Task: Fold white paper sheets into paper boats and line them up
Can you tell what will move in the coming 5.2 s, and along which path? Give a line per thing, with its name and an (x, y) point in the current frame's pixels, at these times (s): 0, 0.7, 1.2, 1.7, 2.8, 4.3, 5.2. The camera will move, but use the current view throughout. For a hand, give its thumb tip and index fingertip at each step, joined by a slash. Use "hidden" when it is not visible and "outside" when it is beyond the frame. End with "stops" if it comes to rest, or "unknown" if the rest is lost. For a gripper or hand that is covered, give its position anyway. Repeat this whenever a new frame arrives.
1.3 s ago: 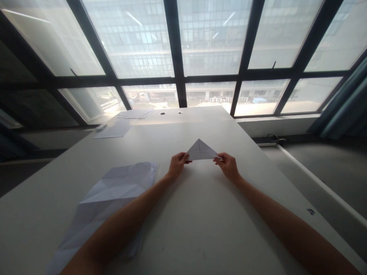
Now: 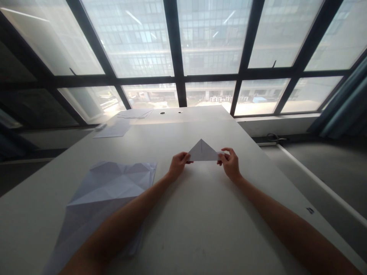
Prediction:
folded white paper: (202, 152) (202, 153) (206, 162) (207, 167) (204, 172) (201, 170) (205, 168)
left hand: (191, 154)/(191, 157) (192, 155)/(193, 158) (197, 167)/(201, 157) (199, 177)/(209, 170) (200, 174)/(208, 166) (197, 167)/(200, 159) (204, 178)/(207, 164)
right hand: (220, 153)/(222, 151) (219, 154)/(218, 156) (222, 156)/(222, 152) (219, 160)/(217, 160) (208, 168)/(211, 154) (207, 170)/(208, 159) (205, 171)/(207, 160)

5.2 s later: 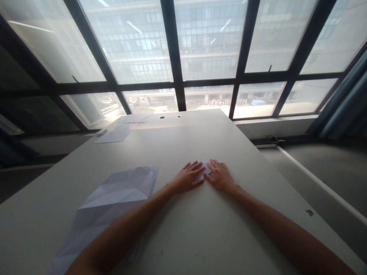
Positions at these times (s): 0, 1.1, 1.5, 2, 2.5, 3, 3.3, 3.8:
left hand: (204, 182)/(206, 167) (194, 170)/(201, 162) (192, 165)/(196, 156) (192, 161)/(195, 155) (198, 168)/(197, 157) (202, 177)/(204, 164) (204, 183)/(204, 164) (201, 175)/(203, 164)
right hand: (205, 174)/(207, 163) (210, 171)/(207, 165) (210, 167)/(208, 157) (210, 166)/(202, 160) (211, 167)/(203, 164) (203, 178)/(200, 164) (204, 183)/(198, 166) (205, 177)/(199, 165)

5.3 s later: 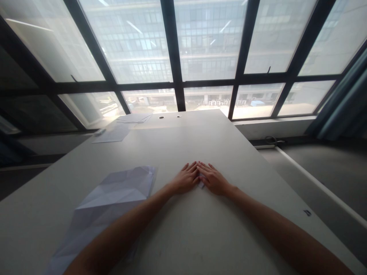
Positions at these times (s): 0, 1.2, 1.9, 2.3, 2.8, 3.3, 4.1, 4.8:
folded white paper: (200, 177) (200, 176) (201, 173) (202, 173) (201, 174) (198, 170) (202, 171) (204, 169)
left hand: (201, 179)/(204, 167) (199, 175)/(201, 164) (201, 175)/(195, 161) (201, 175)/(197, 161) (201, 175)/(200, 163) (190, 165)/(191, 156) (199, 170)/(200, 163) (198, 174)/(200, 170)
right hand: (202, 177)/(197, 166) (200, 180)/(198, 167) (205, 173)/(209, 162) (216, 166)/(217, 157) (203, 176)/(201, 165) (206, 173)/(204, 164) (209, 172)/(208, 163) (216, 171)/(209, 165)

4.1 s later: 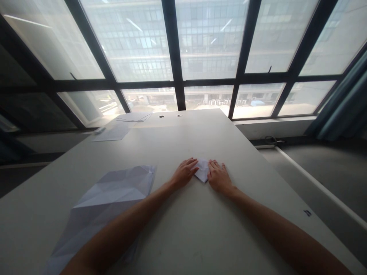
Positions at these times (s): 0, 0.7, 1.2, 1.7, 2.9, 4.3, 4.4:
left hand: (199, 169)/(200, 162) (198, 173)/(200, 169) (196, 170)/(199, 168) (195, 166)/(197, 167) (201, 177)/(203, 164) (196, 171)/(199, 164) (195, 171)/(199, 163)

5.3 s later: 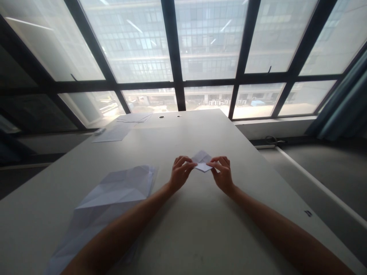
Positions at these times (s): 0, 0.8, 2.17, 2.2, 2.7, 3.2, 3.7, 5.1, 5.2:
folded white paper: (202, 161) (203, 166) stops
left hand: (195, 166)/(197, 165) (196, 167)/(199, 165) (202, 177)/(203, 164) (202, 177)/(203, 164) (202, 176)/(204, 164) (202, 176)/(205, 165) (202, 177)/(201, 164) (200, 172)/(201, 168) (200, 170)/(201, 169)
right hand: (209, 165)/(206, 165) (210, 167)/(207, 166) (204, 174)/(205, 163) (204, 174)/(205, 163) (204, 173)/(206, 161) (203, 173)/(206, 162) (204, 174)/(206, 163) (208, 173)/(204, 163) (210, 171)/(205, 163)

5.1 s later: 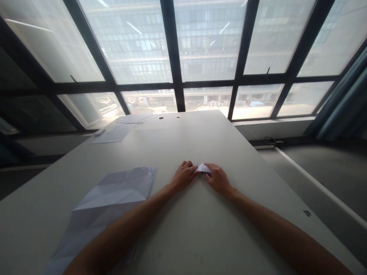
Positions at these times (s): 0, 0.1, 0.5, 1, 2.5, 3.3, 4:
left hand: (200, 172)/(200, 169) (199, 171)/(200, 169) (198, 169)/(197, 174) (197, 166)/(196, 174) (203, 181)/(201, 164) (203, 174)/(202, 167) (205, 182)/(200, 180)
right hand: (207, 174)/(204, 164) (209, 172)/(205, 163) (210, 167)/(208, 161) (208, 168)/(202, 161) (203, 176)/(201, 166) (203, 172)/(202, 165) (205, 167)/(207, 172)

